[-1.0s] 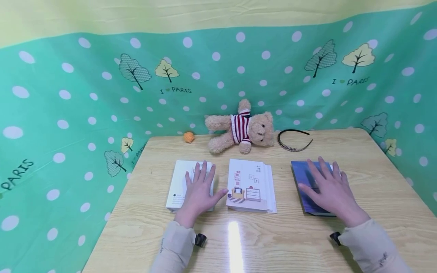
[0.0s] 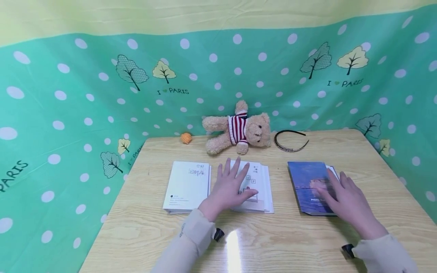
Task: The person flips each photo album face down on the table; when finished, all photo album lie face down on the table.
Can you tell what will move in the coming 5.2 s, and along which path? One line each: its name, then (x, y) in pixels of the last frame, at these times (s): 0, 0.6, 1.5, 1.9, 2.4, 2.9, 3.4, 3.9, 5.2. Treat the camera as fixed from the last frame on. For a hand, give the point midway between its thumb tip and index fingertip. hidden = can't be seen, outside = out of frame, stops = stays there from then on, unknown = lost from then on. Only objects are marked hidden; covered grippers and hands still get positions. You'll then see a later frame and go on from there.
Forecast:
blue photo album: (320, 187) (320, 187) (320, 187) (320, 187) (319, 188) (320, 188) (320, 188) (320, 187) (312, 180)
left hand: (251, 178) (278, 186) (305, 193) (306, 192) (305, 193) (306, 193) (305, 192) (304, 194) (323, 193)
right hand: (323, 179) (338, 187) (343, 192) (341, 192) (343, 190) (348, 189) (355, 189) (357, 185) (345, 175)

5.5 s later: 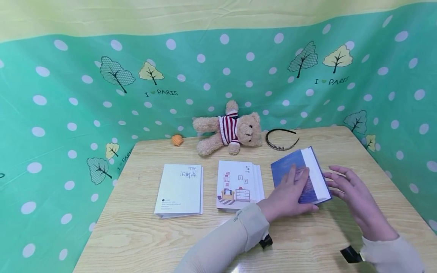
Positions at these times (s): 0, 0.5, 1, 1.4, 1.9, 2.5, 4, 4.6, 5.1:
blue photo album: (301, 177) (297, 175) (294, 173) (294, 172) (293, 169) (299, 170) (302, 180) stops
left hand: (313, 188) (315, 186) (313, 184) (309, 183) (304, 175) (301, 174) (289, 190) (289, 193) (286, 191)
right hand: (330, 171) (325, 172) (320, 173) (313, 176) (305, 187) (309, 189) (321, 189) (321, 190) (321, 184)

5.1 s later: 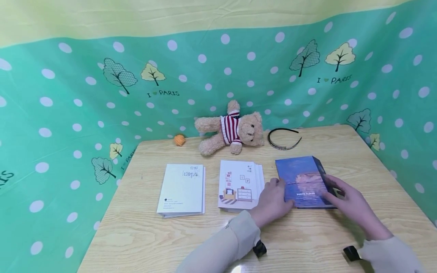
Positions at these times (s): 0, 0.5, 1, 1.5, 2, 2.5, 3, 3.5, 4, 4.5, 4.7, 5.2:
left hand: (287, 190) (278, 187) (266, 187) (249, 187) (234, 184) (228, 186) (228, 187) (232, 187) stops
right hand: (323, 183) (311, 181) (297, 181) (283, 181) (270, 185) (262, 189) (260, 191) (260, 189) (262, 186) (266, 182) stops

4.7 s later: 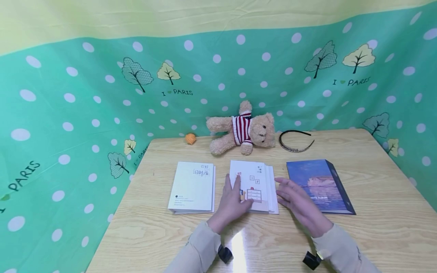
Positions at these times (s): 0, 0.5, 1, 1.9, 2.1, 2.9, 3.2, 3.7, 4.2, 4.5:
white photo album with furniture drawing: (251, 187) (251, 187) (252, 186) (251, 184) (251, 184) (253, 182) (252, 180) (251, 178) (248, 177) (247, 177)
right hand: (276, 184) (276, 183) (276, 186) (278, 184) (277, 185) (271, 181) (271, 180) (266, 184) (260, 195) (260, 196)

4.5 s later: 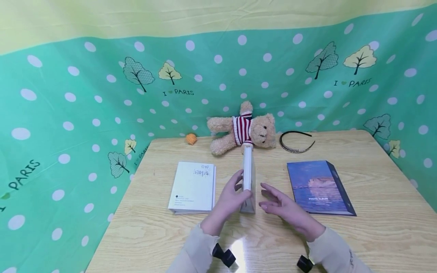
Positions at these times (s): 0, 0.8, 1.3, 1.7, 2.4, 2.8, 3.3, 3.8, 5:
left hand: (246, 182) (233, 179) (231, 180) (232, 183) (241, 191) (241, 193) (242, 195) (234, 194) (215, 181)
right hand: (261, 196) (263, 196) (265, 193) (265, 192) (266, 191) (266, 193) (266, 193) (267, 192) (255, 182)

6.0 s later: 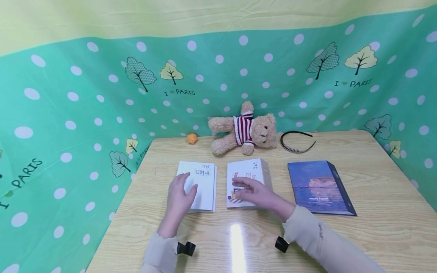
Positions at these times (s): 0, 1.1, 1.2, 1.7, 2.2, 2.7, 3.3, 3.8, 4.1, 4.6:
left hand: (189, 181) (186, 188) stops
right hand: (232, 187) (213, 201) (212, 201) (209, 205) (212, 201) stops

